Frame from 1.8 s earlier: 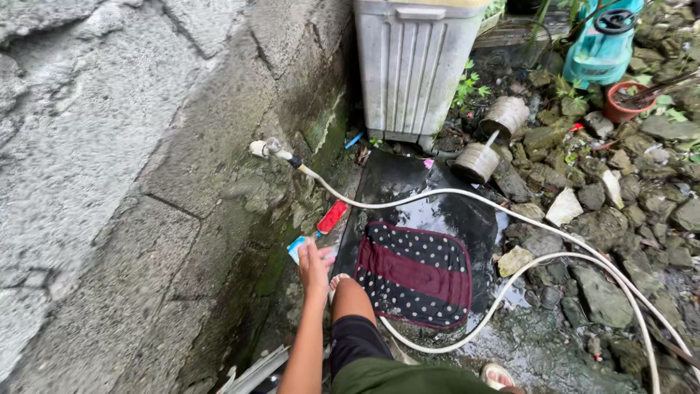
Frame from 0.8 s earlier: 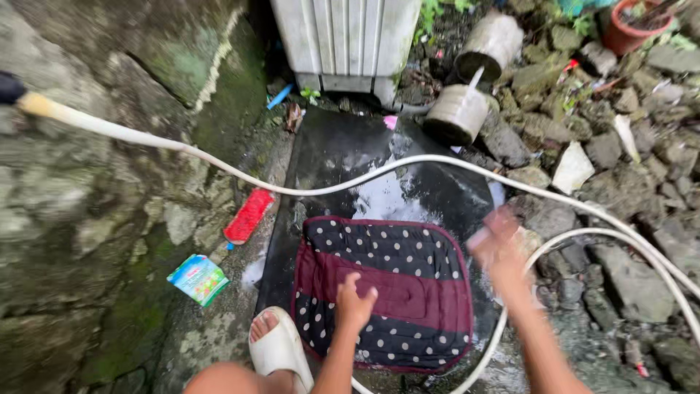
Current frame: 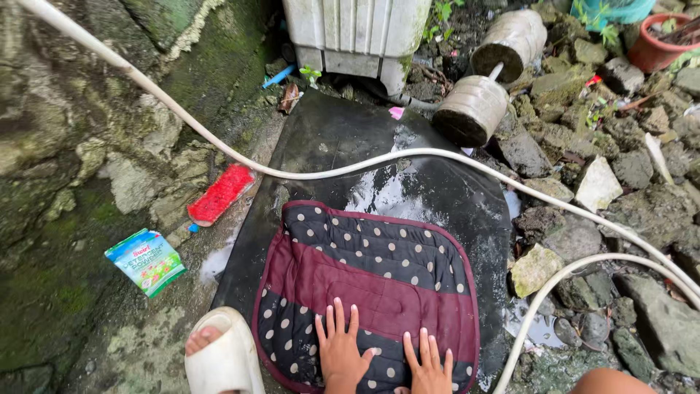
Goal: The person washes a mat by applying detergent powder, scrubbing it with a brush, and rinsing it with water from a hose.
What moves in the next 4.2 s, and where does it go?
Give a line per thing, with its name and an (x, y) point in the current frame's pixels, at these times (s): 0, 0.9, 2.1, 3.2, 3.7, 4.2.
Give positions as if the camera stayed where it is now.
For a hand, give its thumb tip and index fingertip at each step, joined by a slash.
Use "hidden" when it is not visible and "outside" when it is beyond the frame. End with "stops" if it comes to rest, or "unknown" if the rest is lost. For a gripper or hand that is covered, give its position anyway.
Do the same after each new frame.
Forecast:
maroon and black polka-dot mat: (366, 300) (366, 300) (366, 300) (380, 312) (375, 303) (350, 300)
left hand: (374, 352)/(351, 304) (356, 309)/(347, 306) (312, 313)/(305, 304) (332, 277)/(303, 242) (309, 287)/(274, 254) (268, 292)/(229, 290)
right hand: outside/(406, 334) (419, 353)/(426, 344) (416, 319)/(418, 306) (462, 305)/(493, 304) (459, 268)/(475, 277) (403, 205)/(408, 216)

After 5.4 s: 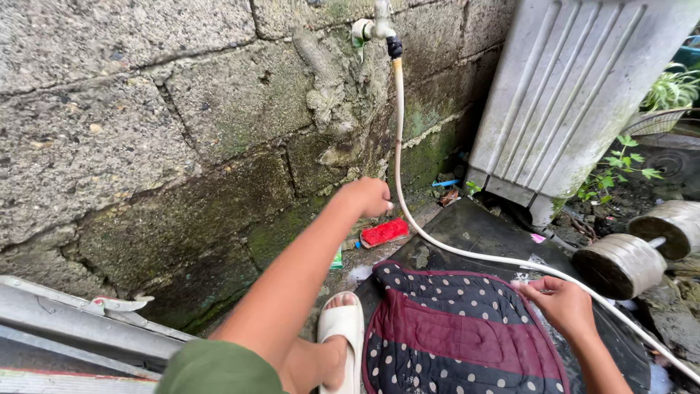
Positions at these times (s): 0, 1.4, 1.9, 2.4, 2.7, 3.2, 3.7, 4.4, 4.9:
maroon and black polka-dot mat: (465, 337) (460, 331) (483, 318) (482, 329) (482, 329) (482, 329) (482, 329) (482, 329) (499, 314)
white water hose: (520, 263) (520, 263) (520, 263) outside outside (468, 332) (486, 325) (501, 322) (531, 349)
left hand: (390, 211)/(386, 204) (408, 263)/(398, 254) (419, 241)/(410, 242) (425, 236)/(422, 227) (402, 238)/(397, 228) (386, 232)/(386, 214) (385, 253)/(388, 230) (410, 234)/(401, 236) (429, 242)/(421, 244)
right hand: (520, 287)/(532, 296) (544, 331)/(551, 346) (621, 335)/(613, 350) outside outside (486, 354)/(483, 343) (520, 365)/(512, 350) (526, 328)/(525, 327) (566, 356)/(559, 360)

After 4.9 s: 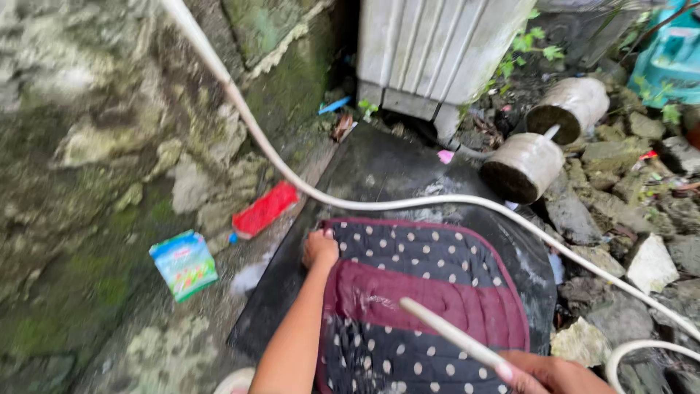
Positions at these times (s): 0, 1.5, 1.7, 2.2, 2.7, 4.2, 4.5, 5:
maroon and black polka-dot mat: (421, 306) (401, 303) stops
white water hose: (459, 336) (466, 313) (443, 307) (401, 291) (386, 276) (398, 253) (396, 264) (402, 273)
left hand: (324, 230)/(317, 233) (300, 193)/(287, 190) (284, 170)/(274, 165) outside outside outside outside outside
right hand: (505, 369)/(494, 363) (510, 352)/(500, 349) (487, 343)/(479, 337) (428, 326)/(431, 312) (405, 304)/(410, 294) (417, 288)/(422, 279) (416, 297)/(424, 291) (422, 301)/(426, 287)

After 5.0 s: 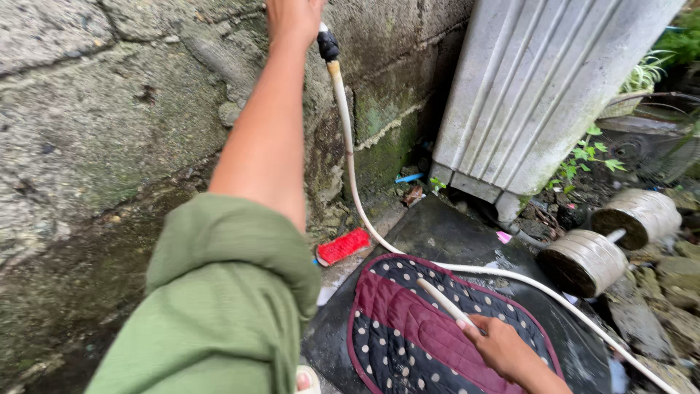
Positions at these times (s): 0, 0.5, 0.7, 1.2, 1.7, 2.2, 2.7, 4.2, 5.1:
maroon and black polka-dot mat: (443, 334) (443, 347) (438, 309) stops
white water hose: (446, 304) (442, 331) (443, 359) (456, 392) (463, 382) (384, 356) (375, 364) (375, 360) (345, 349)
scrub brush with red bristles: (342, 246) (342, 246) (342, 246) (342, 246) (342, 246) (342, 246) (342, 246) (336, 235) (380, 260)
left hand: outside/(310, 4) (358, 311)/(356, 304) (371, 375)/(363, 352) outside/(371, 368) (387, 355)/(380, 348) (377, 350)/(368, 369) (384, 389)/(383, 389) (385, 385)/(372, 388) (344, 359)/(346, 378)
right hand: (462, 321)/(466, 316) (461, 355)/(454, 331) (464, 384)/(453, 357) outside outside/(468, 380) (395, 391)/(390, 377) (479, 289)/(493, 278) (346, 253)/(340, 229) (370, 285)/(362, 264)

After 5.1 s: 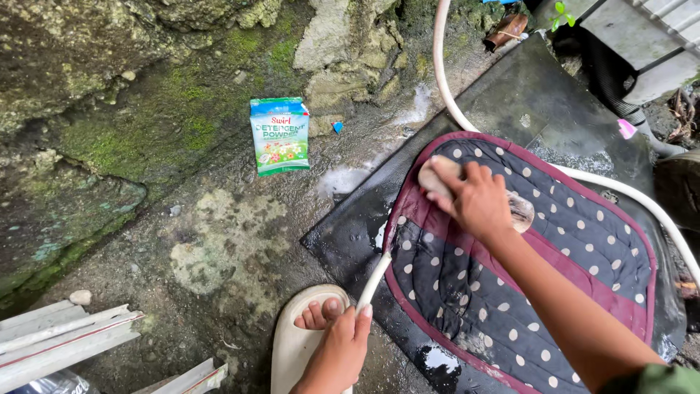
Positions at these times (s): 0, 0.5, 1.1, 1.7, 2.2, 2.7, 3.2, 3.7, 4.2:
white water hose: (369, 290) (368, 289) (371, 316) (410, 342) (404, 376) (415, 376) (404, 374) (413, 384) (413, 378)
scrub brush with red bristles: (476, 194) (447, 261) (480, 327) (475, 380) outside outside outside outside outside
left hand: (367, 309)/(363, 326) (363, 309)/(360, 330) (375, 338)/(366, 360) (408, 393)/(399, 387) outside outside outside stops
right hand: (425, 211)/(422, 176) (412, 270)/(406, 233) (438, 333)/(437, 292) (448, 360)/(472, 332) (485, 374)/(515, 351) outside/(498, 367) outside/(472, 371) outside/(491, 388) outside

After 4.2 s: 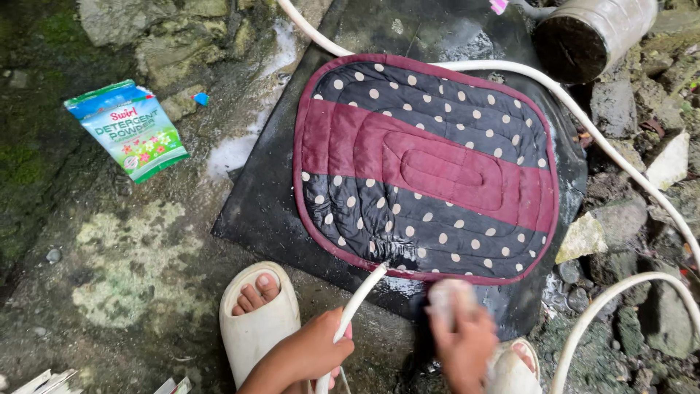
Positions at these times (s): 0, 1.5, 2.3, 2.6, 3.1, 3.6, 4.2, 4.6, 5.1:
white water hose: (355, 301) (341, 283) (344, 283) (331, 238) (315, 225) (333, 250) (291, 174) (305, 161) (289, 182)
scrub brush with red bristles: (457, 323) (475, 282) (417, 285) (462, 282) (446, 278) (427, 275) (429, 268) (427, 259) (415, 241)
left hand: (348, 342)/(345, 335) (339, 323)/(335, 321) (342, 316)/(337, 315) (323, 272)/(324, 271) (311, 257)/(298, 222) (317, 275)/(335, 227) (284, 203)/(292, 156) (301, 177)/(301, 141) (293, 168)/(270, 164)
right hand: (430, 312)/(450, 288) (442, 270)/(474, 248) (395, 281)/(424, 252) (425, 271)/(458, 245) (418, 266)/(457, 246) (405, 267)/(438, 242) (400, 265)/(429, 229) (395, 269)/(425, 225) (389, 263)/(417, 205)

